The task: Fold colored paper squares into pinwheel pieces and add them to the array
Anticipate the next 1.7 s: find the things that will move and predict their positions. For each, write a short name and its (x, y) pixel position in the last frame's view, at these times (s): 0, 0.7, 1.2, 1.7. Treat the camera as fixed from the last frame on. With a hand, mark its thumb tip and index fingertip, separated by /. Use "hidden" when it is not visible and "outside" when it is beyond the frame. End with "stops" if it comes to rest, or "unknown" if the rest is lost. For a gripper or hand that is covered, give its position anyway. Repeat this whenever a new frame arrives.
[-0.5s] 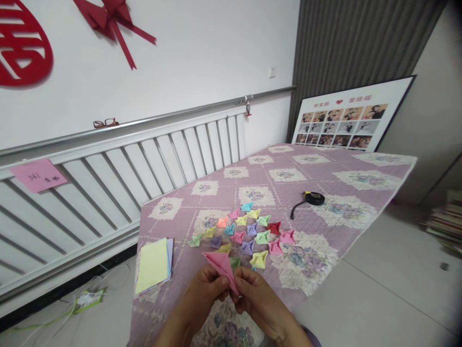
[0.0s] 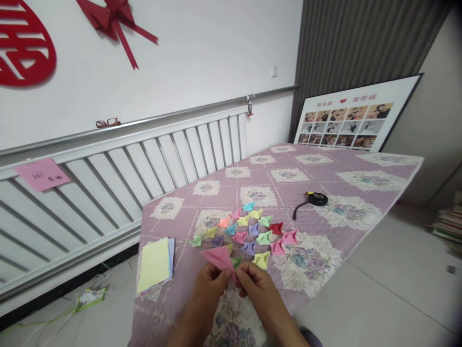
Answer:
pink folded paper piece: (220, 259) (213, 262) (189, 301) (171, 324)
left hand: (230, 270)/(227, 273) (231, 268)/(225, 280) (179, 296)/(179, 309) (158, 328)/(155, 344)
right hand: (235, 269)/(238, 282) (228, 276)/(231, 286) (198, 313)/(208, 328) (182, 327)/(191, 344)

